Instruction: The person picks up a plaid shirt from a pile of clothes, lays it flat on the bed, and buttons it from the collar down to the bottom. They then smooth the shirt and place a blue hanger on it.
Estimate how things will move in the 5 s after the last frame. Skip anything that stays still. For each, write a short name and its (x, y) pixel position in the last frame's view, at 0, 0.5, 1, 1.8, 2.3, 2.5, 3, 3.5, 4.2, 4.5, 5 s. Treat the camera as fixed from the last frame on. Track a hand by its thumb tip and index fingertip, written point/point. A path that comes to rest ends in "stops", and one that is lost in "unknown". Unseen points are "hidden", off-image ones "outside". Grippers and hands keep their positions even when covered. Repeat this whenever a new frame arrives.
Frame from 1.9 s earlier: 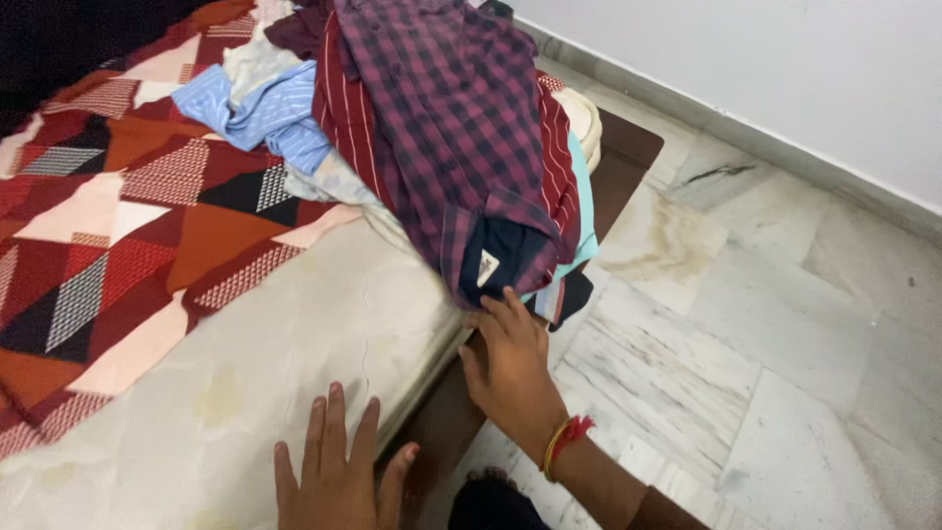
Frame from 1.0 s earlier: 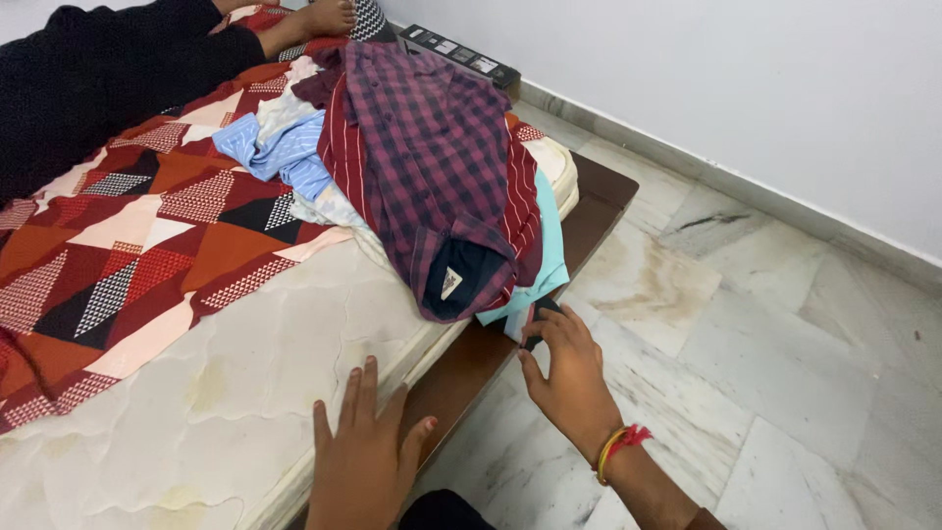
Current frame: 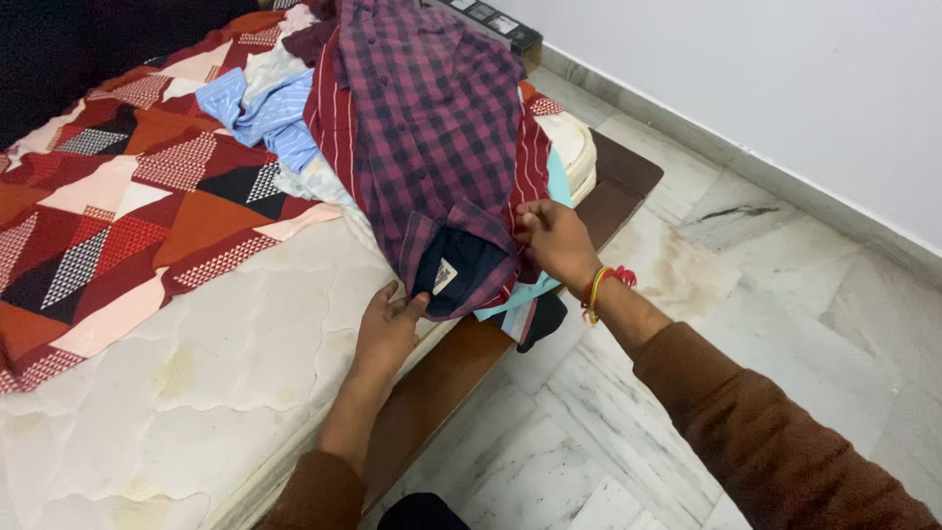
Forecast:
purple plaid shirt: (434, 140) (430, 131) (422, 74) (220, 54) (16, 313) outside outside (61, 483) (189, 458) (180, 451) (142, 466)
left hand: (425, 296)/(395, 285) (409, 275)/(419, 281) (347, 167)/(365, 145) unknown
right hand: (522, 214)/(513, 214) (495, 226)/(504, 241) (528, 78)/(505, 80) unknown

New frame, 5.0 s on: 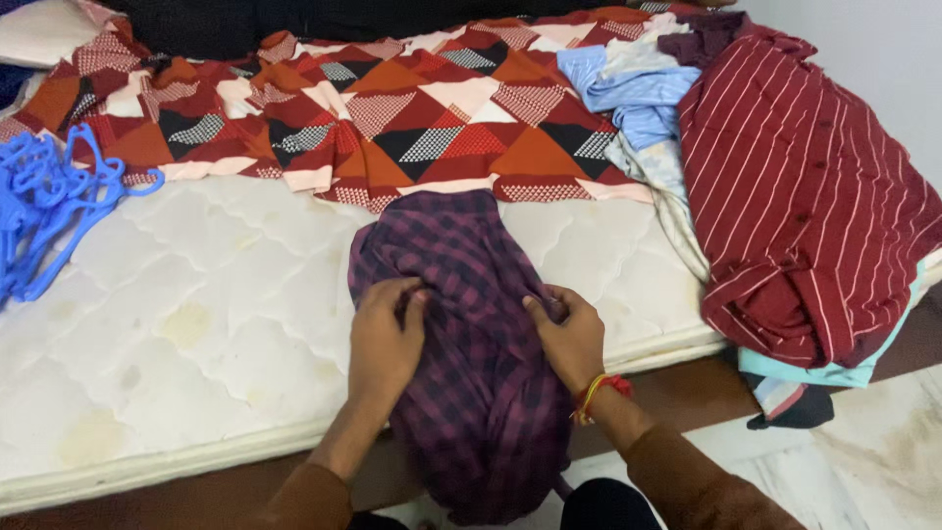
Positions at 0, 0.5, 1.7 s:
purple plaid shirt: (468, 346) (449, 332) (392, 380)
left hand: (421, 293)/(415, 280) (450, 292)/(407, 252) (291, 271)/(307, 250)
right hand: (528, 299)/(540, 292) (407, 398)/(387, 368) (351, 300)/(320, 255)

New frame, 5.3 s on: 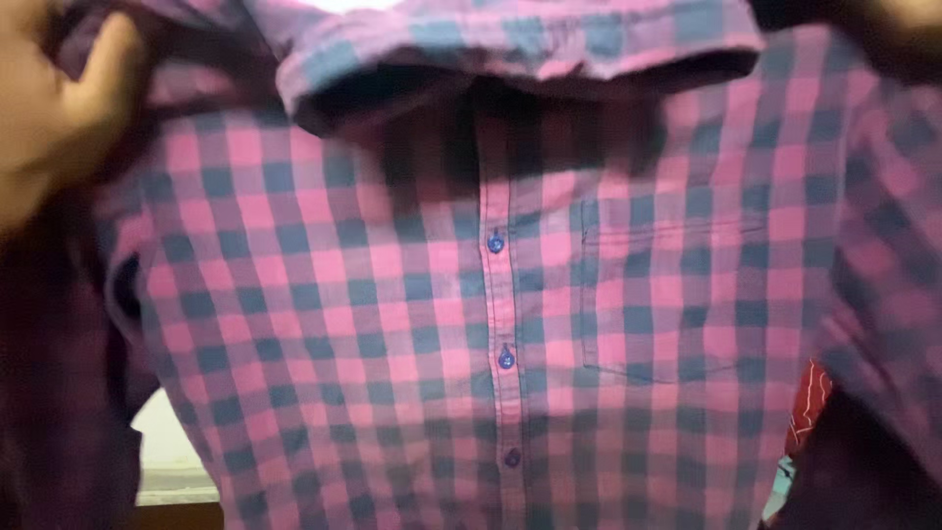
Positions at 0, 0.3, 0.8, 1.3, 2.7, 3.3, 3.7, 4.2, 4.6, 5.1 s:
purple plaid shirt: (493, 324) (490, 366) (476, 465) (467, 474) (471, 413) (476, 446) (474, 448) (476, 436) stops
left hand: (113, 1)/(104, 14) (255, 135)/(209, 138) (361, 333)/(325, 347) (380, 359)/(373, 346) (455, 368)/(451, 355) (469, 378)/(466, 361) (473, 381)/(471, 364) (472, 381)/(472, 365) (480, 375)/(476, 372) (479, 376)/(477, 374)
right hand: (775, 18)/(794, 1) (706, 123)/(726, 89) (586, 325)/(608, 297) (580, 343)/(581, 327) (509, 366)/(506, 352) (489, 393)/(495, 363) (488, 396)/(489, 369) (484, 393)/(485, 370) (484, 386)/(485, 372) (486, 384)/(489, 372)

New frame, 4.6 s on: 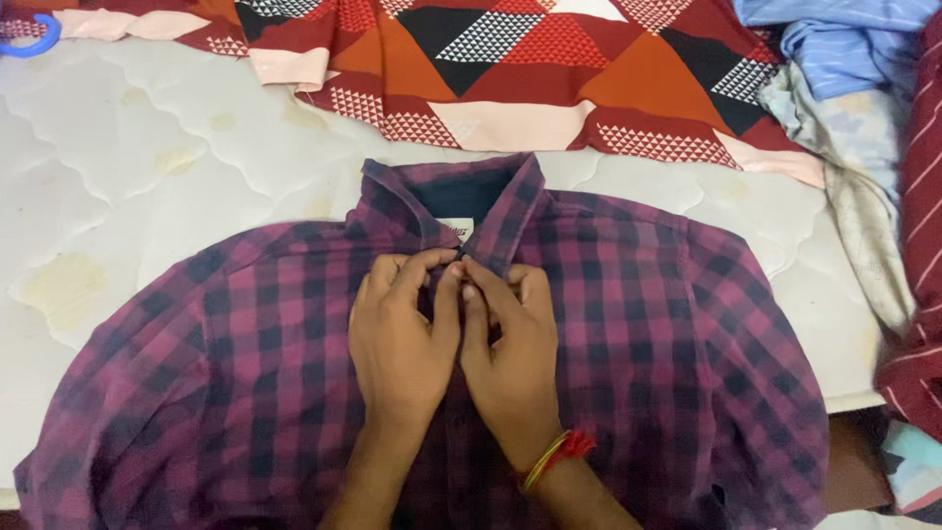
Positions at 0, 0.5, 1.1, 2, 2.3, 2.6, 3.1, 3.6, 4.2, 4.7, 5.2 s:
left hand: (456, 266)/(447, 256) (453, 267)/(450, 261) (458, 272)/(453, 266) (460, 282)/(463, 267) (457, 281)/(441, 241) (430, 265)/(423, 254) (388, 271)/(365, 262) (442, 284)/(413, 282) (436, 297)/(436, 290) (437, 296)/(437, 289) (442, 294)/(443, 284)
right hand: (466, 290)/(466, 258) (469, 282)/(475, 254) (477, 274)/(473, 270) (480, 271)/(472, 279) (500, 261)/(498, 277) (529, 252)/(521, 266) (524, 279)/(546, 253) (506, 286)/(543, 260) (453, 308)/(458, 292) (451, 310)/(462, 307) (453, 315)/(469, 312)

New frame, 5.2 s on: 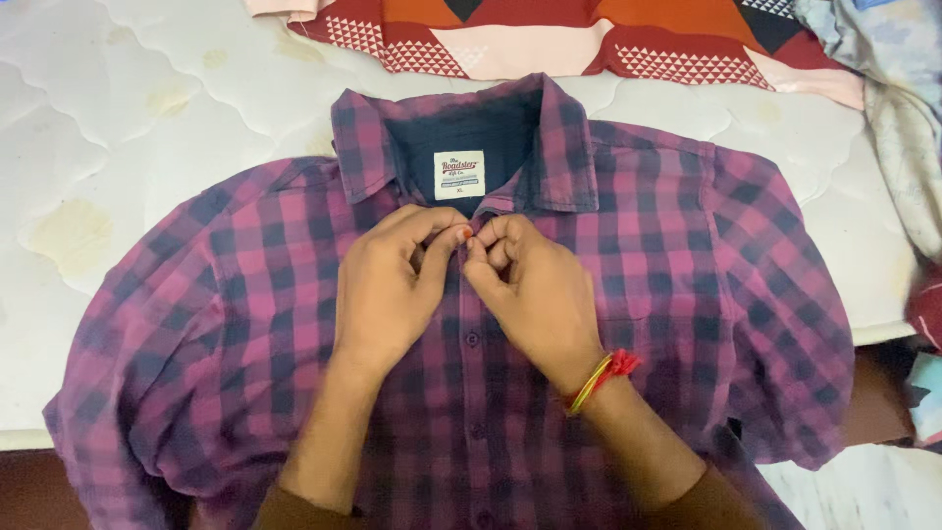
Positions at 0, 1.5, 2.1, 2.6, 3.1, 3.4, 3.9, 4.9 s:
purple plaid shirt: (471, 346) (475, 353) (484, 363) (484, 384) (489, 409) (492, 404) stops
left hand: (457, 229)/(458, 220) (452, 218)/(421, 234) (390, 206)/(367, 224) (488, 264)/(456, 248) (484, 304)/(475, 299) (463, 294)/(469, 282) (481, 277)/(482, 283) (474, 274)/(481, 277)
right hand: (469, 254)/(485, 250) (501, 233)/(527, 195) (568, 218)/(566, 211) (543, 221)/(569, 201) (533, 239)/(565, 207) (479, 275)/(495, 269) (496, 290)/(498, 295) (490, 287)/(496, 296)

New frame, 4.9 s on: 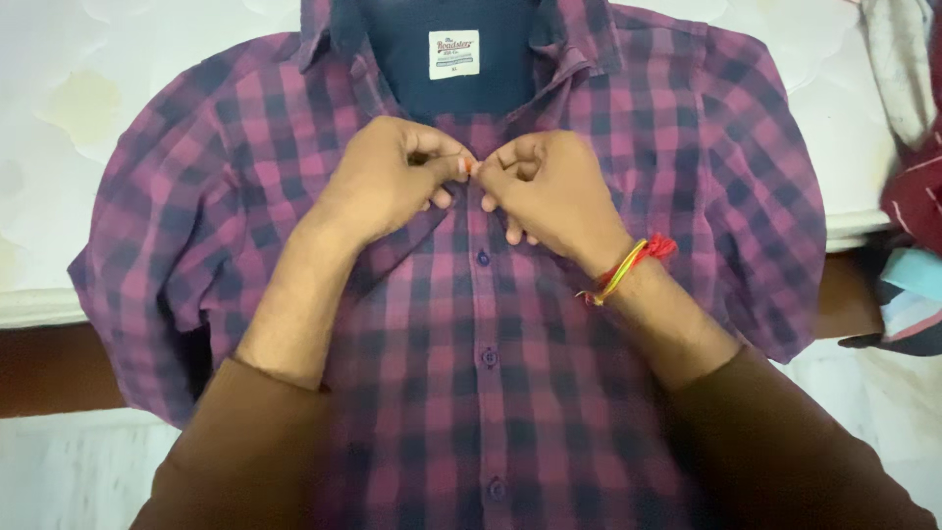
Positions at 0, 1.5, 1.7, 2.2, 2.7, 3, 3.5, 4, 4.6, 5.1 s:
purple plaid shirt: (483, 280) (478, 325) (481, 336) (492, 352) (484, 334) (483, 324) (482, 325) (482, 327) (478, 330) (478, 338)
left hand: (463, 160)/(470, 167) (494, 224)/(465, 181) (494, 285)/(471, 269) (492, 312)/(484, 311) (466, 283)/(474, 285) (461, 281)/(472, 283) (459, 279)/(474, 285) (462, 285)/(473, 288) (454, 289)/(461, 294) (470, 314)/(470, 297)
right hand: (479, 169)/(484, 184) (526, 178)/(548, 186) (536, 172)/(555, 181) (571, 173)/(576, 187) (501, 289)/(500, 293) (489, 275)/(498, 280) (490, 284)/(488, 295) (488, 274)/(499, 309) (479, 274)/(482, 307) (484, 288)/(493, 294)

